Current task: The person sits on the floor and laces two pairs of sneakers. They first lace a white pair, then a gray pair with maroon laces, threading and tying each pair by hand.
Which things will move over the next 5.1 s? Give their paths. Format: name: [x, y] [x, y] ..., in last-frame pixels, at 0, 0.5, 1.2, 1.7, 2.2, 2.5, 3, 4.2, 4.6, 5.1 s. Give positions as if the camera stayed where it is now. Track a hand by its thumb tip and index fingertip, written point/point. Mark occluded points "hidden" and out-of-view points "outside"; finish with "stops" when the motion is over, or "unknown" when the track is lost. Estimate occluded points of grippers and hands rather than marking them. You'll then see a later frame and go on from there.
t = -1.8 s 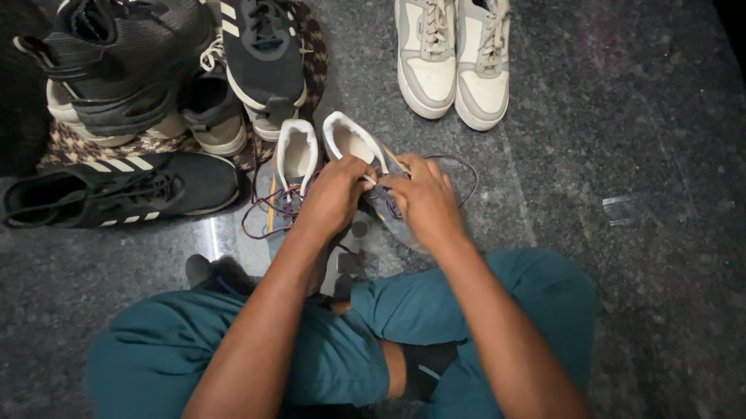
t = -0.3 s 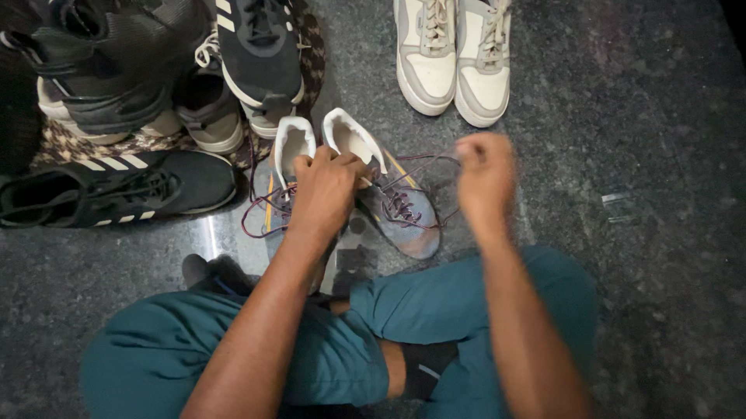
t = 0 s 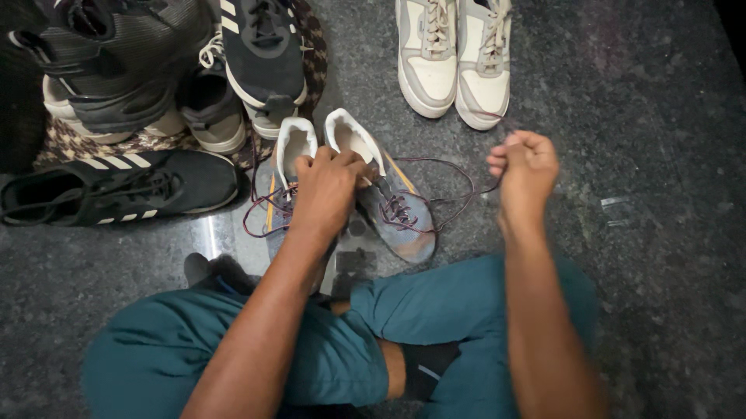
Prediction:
gray sneaker with orange stripe: [384, 189] [380, 188] [382, 189] [383, 189] [377, 187] [378, 186] [378, 187] [371, 179] [373, 175] [380, 172]
maroon shoelace: [425, 200] [414, 205] [408, 203] [392, 197] [374, 185] [386, 197] [394, 199] stops
left hand: [357, 181]/[369, 177] [399, 212]/[384, 196] [393, 200]/[386, 196] [344, 140]/[344, 127] [247, 111]/[287, 108] [327, 180]/[335, 162] [389, 204]/[382, 200] [391, 205]/[383, 211] [402, 212]/[382, 213] [391, 219]/[393, 223]
right hand: [513, 138]/[515, 134] [438, 159]/[440, 122] [425, 194]/[426, 189] [407, 214]/[405, 192] [448, 165]/[454, 139] [411, 205]/[410, 189] [394, 239]/[421, 202] [377, 229]/[415, 188] [379, 223]/[415, 189] [385, 219]/[418, 188]

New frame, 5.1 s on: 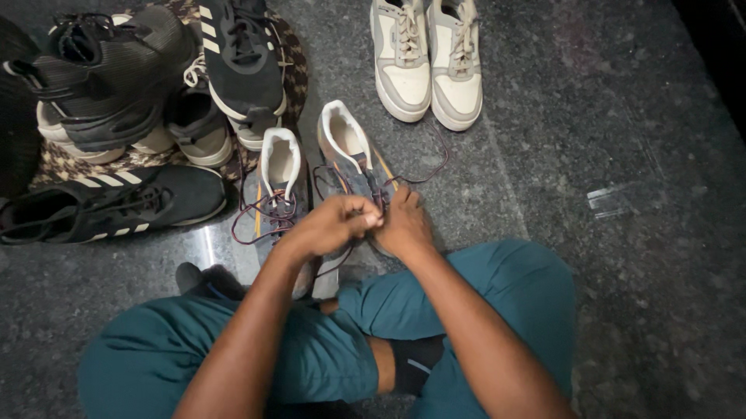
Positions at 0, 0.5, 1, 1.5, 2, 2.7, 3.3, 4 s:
maroon shoelace: [375, 200] [368, 205] [362, 212] [371, 201] [364, 201] [351, 206] [365, 214] [367, 215]
left hand: [375, 220]/[378, 224] [364, 232]/[354, 233] [347, 259]/[340, 254] [369, 203]/[365, 201] [367, 216]/[352, 215] [338, 267]/[325, 251] [354, 217]/[359, 177] [348, 189]/[358, 175]
right hand: [371, 222]/[402, 190] [367, 227]/[402, 190] [361, 224]/[402, 191] [364, 222]/[402, 191] [367, 223]/[401, 192] [356, 225]/[403, 181] [376, 195]/[377, 191] [376, 197]/[375, 190]

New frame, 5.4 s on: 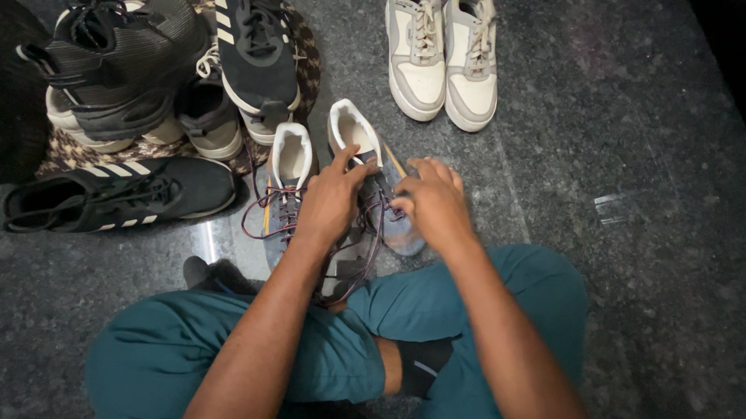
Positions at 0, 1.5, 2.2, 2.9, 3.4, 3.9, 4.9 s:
gray sneaker with orange stripe: [375, 178] [378, 177] [380, 175] [374, 176] [373, 175] [368, 174] [376, 163]
maroon shoelace: [385, 209] [399, 204] [397, 204] [399, 200] [402, 194] [390, 204] [385, 194]
left hand: [357, 184]/[374, 168] [358, 186]/[375, 169] [390, 212]/[385, 221] [381, 198]/[380, 167] [366, 194]/[373, 178] [361, 195]/[374, 173] [375, 201]/[367, 196]
right hand: [391, 208]/[398, 191] [420, 188]/[419, 158] [409, 197]/[405, 171] [415, 177]/[419, 180] [390, 207]/[397, 206] [378, 229]/[376, 206] [385, 217]/[421, 189]

